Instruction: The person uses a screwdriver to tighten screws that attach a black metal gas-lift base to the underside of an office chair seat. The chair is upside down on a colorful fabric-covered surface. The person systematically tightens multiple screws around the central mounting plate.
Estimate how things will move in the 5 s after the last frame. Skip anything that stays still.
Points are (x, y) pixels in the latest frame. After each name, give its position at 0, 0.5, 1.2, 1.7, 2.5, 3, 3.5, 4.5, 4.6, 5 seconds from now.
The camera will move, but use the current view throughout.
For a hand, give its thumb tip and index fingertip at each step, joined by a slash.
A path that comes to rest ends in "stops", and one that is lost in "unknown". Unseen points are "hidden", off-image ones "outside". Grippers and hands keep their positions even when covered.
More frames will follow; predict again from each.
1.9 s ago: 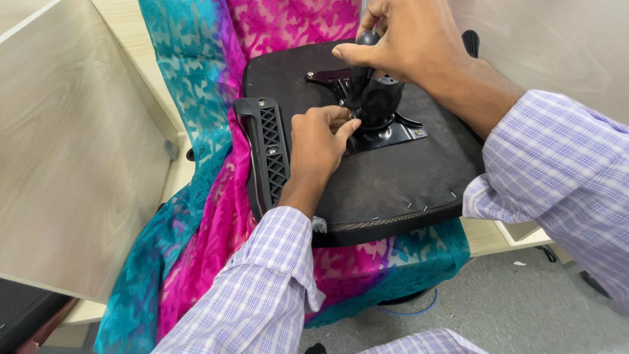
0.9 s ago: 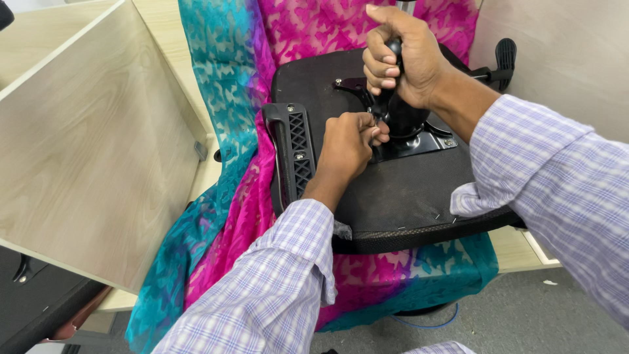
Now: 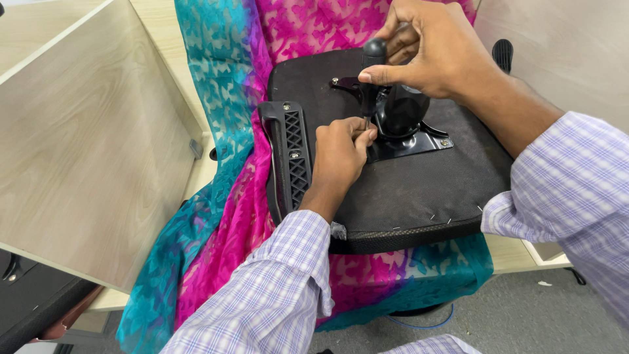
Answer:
right hand: (374, 75)/(390, 42) (365, 78)/(390, 62) (360, 82)/(374, 45) (372, 72)/(379, 38) (369, 78)/(359, 41) (377, 79)/(380, 46) (377, 66)/(401, 51) (375, 77)/(365, 51) (375, 78)/(368, 52) (377, 72)/(378, 53)

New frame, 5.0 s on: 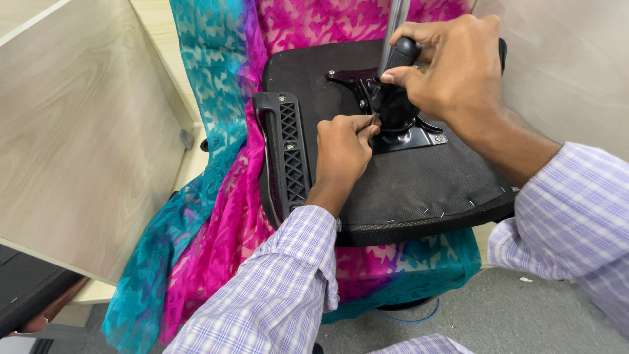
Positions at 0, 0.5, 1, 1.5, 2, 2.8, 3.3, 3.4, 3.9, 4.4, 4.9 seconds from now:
black-handled screwdriver: (387, 87) (397, 100) (400, 108) (393, 117) (356, 18) (335, 15) (335, 19) (337, 20) (340, 18) (345, 26) (339, 17)
left hand: (376, 124)/(378, 117) (379, 127)/(379, 122) (377, 138)/(378, 128) (307, 131)/(312, 110) (312, 90)/(314, 84) (328, 63)/(336, 57) (330, 62)/(332, 58) (331, 63)/(332, 58) (332, 62)/(332, 60) (334, 65)/(334, 63) (338, 55)/(335, 56)
right hand: (386, 65)/(389, 46) (407, 76)/(415, 62) (408, 86)/(418, 74) (400, 93)/(426, 81) (357, 6)/(383, 5) (341, 0)/outside outside outside outside (360, 1)/outside outside

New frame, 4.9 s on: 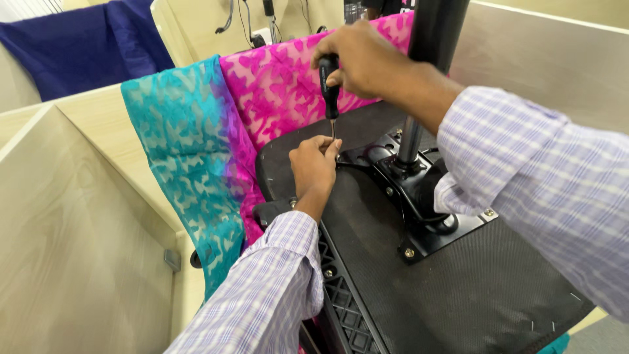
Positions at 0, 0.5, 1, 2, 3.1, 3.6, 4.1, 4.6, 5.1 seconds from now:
black-handled screwdriver: (331, 102) (334, 106) (343, 110) (347, 105) (343, 104) (340, 103) stops
left hand: (337, 140)/(332, 140) (337, 143)/(335, 136) (341, 150)/(341, 149) (336, 158)/(322, 141) (328, 158)/(322, 140) (336, 144)/(335, 141) (338, 135)/(337, 138) (339, 133)/(342, 133) (342, 135)/(345, 135)
right hand: (328, 86)/(312, 60) (323, 91)/(332, 69) (320, 86)/(318, 51) (341, 81)/(341, 64) (320, 72)/(351, 72) (325, 83)/(326, 52) (325, 80)/(342, 53) (316, 76)/(351, 56) (318, 70)/(356, 52)

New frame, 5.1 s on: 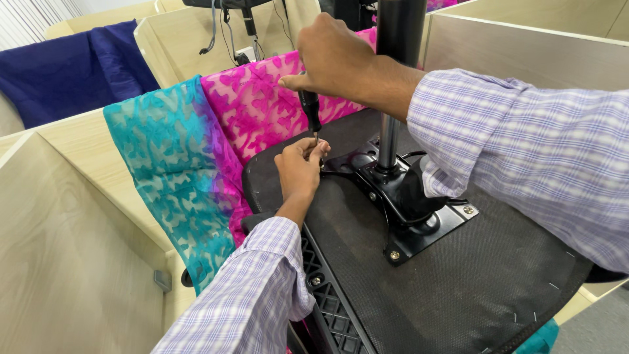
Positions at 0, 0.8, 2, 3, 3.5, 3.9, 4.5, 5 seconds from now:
right hand: (292, 84)/(327, 66) (299, 94)/(323, 72) (289, 87)/(326, 65) (284, 93)/(302, 69) (290, 87)/(326, 79) (299, 93)/(336, 76) (304, 93)/(303, 68) (311, 112)/(305, 105)

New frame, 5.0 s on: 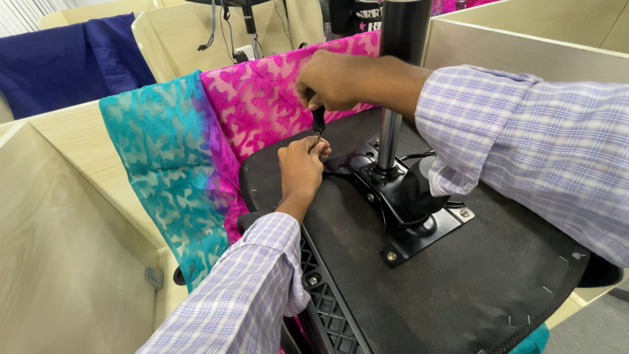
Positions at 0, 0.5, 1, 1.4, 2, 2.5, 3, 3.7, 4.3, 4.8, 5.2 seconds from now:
black-handled screwdriver: (318, 117) (325, 120) (318, 115) (337, 116) (322, 121) (327, 123) (328, 122) (320, 120) (333, 115) (321, 122) (329, 125)
right hand: (314, 110)/(308, 103) (323, 104)/(327, 98) (323, 128)/(316, 114) (326, 131)/(320, 118) (328, 130)/(324, 114) (329, 129)/(325, 116) (327, 135)/(334, 113) (335, 138)/(328, 112) (329, 141)/(332, 115) (331, 137)/(337, 118) (333, 145)/(340, 115)

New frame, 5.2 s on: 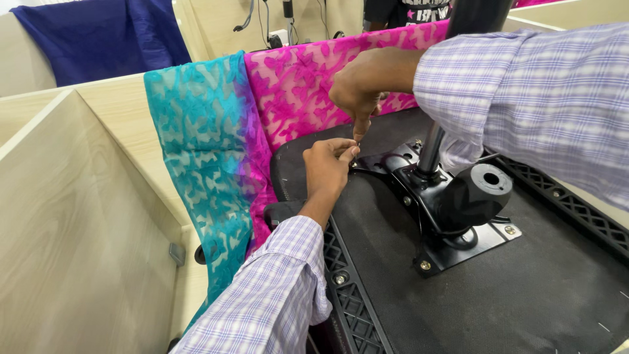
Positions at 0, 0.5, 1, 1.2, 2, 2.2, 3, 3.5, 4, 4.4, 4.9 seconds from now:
black-handled screwdriver: (366, 122) (364, 113) (373, 142) (378, 158) outside (624, 109) (479, 68) (455, 85) (433, 94) (423, 95) (425, 90)
left hand: (356, 146)/(354, 141) (352, 146)/(352, 138) (332, 160)/(335, 150) (338, 171)/(342, 162) (550, 235)/(499, 212) outside/(608, 217) (495, 128)/(488, 122) (428, 145)/(413, 136) (415, 141)/(400, 134) (424, 135)/(419, 137) (434, 122)/(426, 132)
right hand: (367, 144)/(378, 112) (362, 132)/(382, 106) (370, 133)/(397, 117) (368, 177)/(386, 152) outside outside/(620, 106) (492, 74)/(478, 57) (467, 90)/(449, 78) (459, 94)/(442, 83) (424, 90)/(414, 69) (414, 73)/(431, 65)

